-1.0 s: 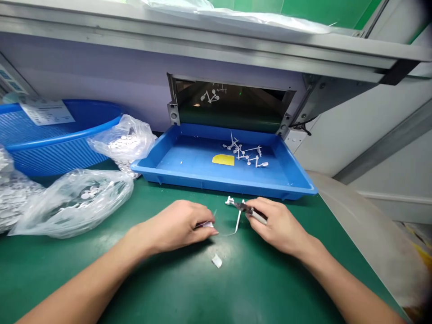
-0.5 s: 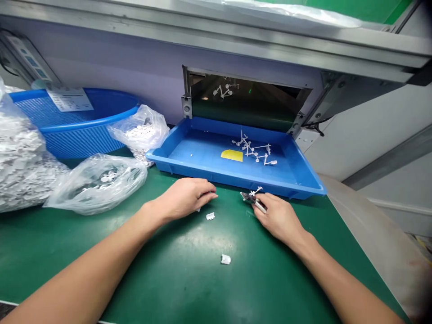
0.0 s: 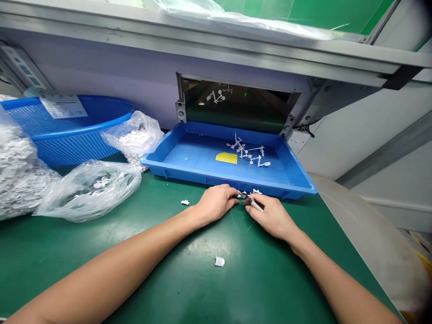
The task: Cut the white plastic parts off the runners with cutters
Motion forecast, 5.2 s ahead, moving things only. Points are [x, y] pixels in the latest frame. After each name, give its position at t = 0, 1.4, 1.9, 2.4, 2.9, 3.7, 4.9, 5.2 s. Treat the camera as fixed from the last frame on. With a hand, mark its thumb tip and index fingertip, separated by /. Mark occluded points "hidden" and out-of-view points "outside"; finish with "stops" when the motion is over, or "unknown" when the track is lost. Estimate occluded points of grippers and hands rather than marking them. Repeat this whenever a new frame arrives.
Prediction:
metal cutters: [252, 202] [250, 212] [249, 213] [242, 246] [230, 304] [246, 221] [238, 219] [256, 201]
white plastic runner: [251, 193] [236, 213] [240, 213] [211, 298] [199, 317] [227, 210] [218, 197] [244, 177]
left hand: [237, 201]/[239, 199] [230, 199]/[225, 202] [231, 200]/[227, 204] [206, 179]/[204, 180] [95, 177]/[100, 178] [230, 224]/[229, 230] [221, 215]/[219, 212] [251, 187]/[246, 187]
right hand: [250, 207]/[246, 206] [251, 217]/[241, 208] [248, 216]/[240, 213] unknown

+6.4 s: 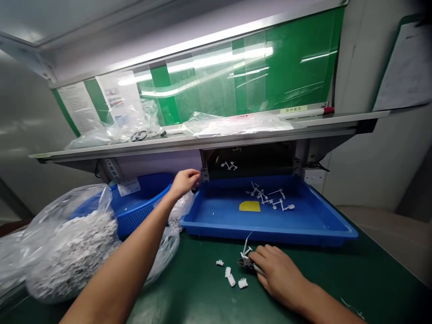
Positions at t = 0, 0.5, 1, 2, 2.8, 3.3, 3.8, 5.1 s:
metal cutters: [250, 264] [251, 256] [309, 223] outside [230, 243] [253, 268] [288, 305] [274, 274]
white plastic runner: [246, 249] [246, 249] [246, 249] [431, 319] hidden hidden hidden hidden
white plastic runner: [229, 166] [231, 166] [233, 166] [198, 235] [183, 237] hidden hidden [256, 246]
small white plastic part: hidden hidden hidden [191, 244] [179, 248] hidden hidden [208, 255]
right hand: [264, 273]/[250, 265] [261, 263]/[258, 258] [298, 232]/[298, 236] [408, 295]/[401, 272] [218, 252]/[217, 245] unknown

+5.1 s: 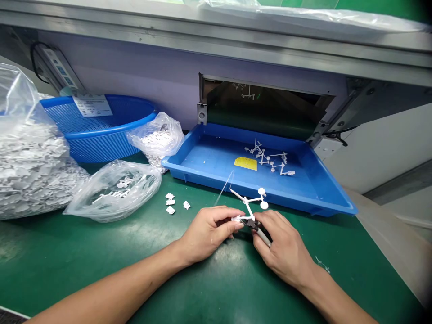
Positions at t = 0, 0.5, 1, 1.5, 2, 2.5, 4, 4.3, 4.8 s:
metal cutters: [258, 230] [264, 228] [266, 220] [260, 224] [265, 226] [264, 231] [259, 228] [267, 214] [256, 232]
white plastic runner: [248, 203] [227, 187] [227, 187] [212, 204] [246, 208] [258, 235] [254, 232] [252, 239] [252, 239]
small white plastic part: [237, 219] [239, 222] [223, 272] [211, 244] [202, 223] [195, 208] stops
left hand: [242, 225]/[248, 220] [244, 227]/[249, 222] [225, 285]/[230, 276] [204, 205]/[202, 200] [241, 213]/[239, 213] [249, 219]/[241, 219] [245, 213]/[238, 217] [245, 209]/[238, 213] [147, 178]/[148, 176]
right hand: [258, 233]/[251, 222] [265, 230]/[260, 230] [261, 226]/[255, 215] [258, 229]/[252, 221] [265, 231]/[256, 217] [263, 236]/[254, 219] [260, 233]/[251, 226] [268, 221]/[263, 219] [256, 238]/[249, 233]

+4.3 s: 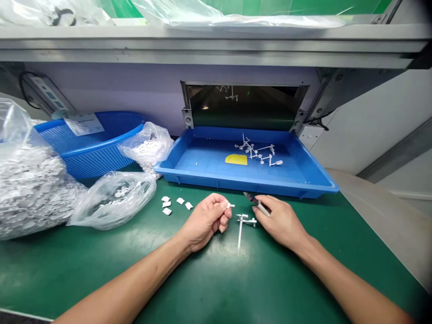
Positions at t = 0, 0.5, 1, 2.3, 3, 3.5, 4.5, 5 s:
metal cutters: [257, 203] [248, 221] [261, 210] [254, 212] [266, 205] [252, 216] [289, 252] [383, 293]
white plastic runner: [244, 223] [244, 223] [245, 219] [235, 187] [191, 212] [191, 212] [423, 170] hidden
left hand: [231, 200]/[227, 205] [141, 184]/[143, 183] [251, 208]/[251, 202] [239, 203]/[237, 205] [256, 229]/[253, 232] [147, 141]/[148, 139] [359, 150]/[355, 133] [354, 234]/[346, 227]
right hand: [258, 210]/[254, 209] [248, 226]/[241, 223] [253, 218]/[248, 202] [255, 217]/[247, 208] [261, 209]/[257, 205] [252, 221]/[247, 213] [296, 260]/[287, 248] [377, 295]/[372, 277]

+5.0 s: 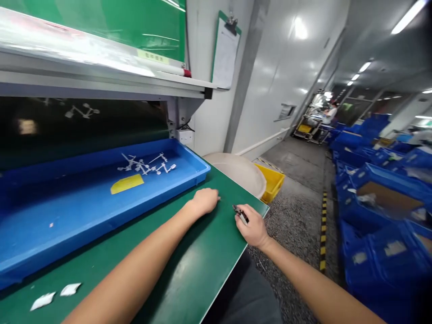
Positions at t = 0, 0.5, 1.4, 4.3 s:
metal cutters: [240, 213] [248, 193] [258, 167] hidden
left hand: [225, 195]/[222, 194] [219, 179]/[215, 177] [262, 164]/[259, 169] [295, 208]/[299, 206]
right hand: [239, 216]/[236, 210] [237, 187]/[236, 186] [288, 258]/[284, 252] unknown

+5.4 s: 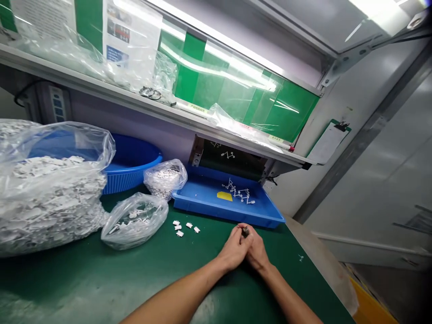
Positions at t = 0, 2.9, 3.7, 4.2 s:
metal cutters: [244, 231] hidden outside [254, 227]
white plastic runner: [228, 155] hidden hidden [243, 211]
large white scrap bucket: [324, 261] [310, 254] [348, 283] [325, 242]
right hand: [242, 236]/[240, 225] [347, 292]/[345, 297] outside [258, 231]/[257, 231]

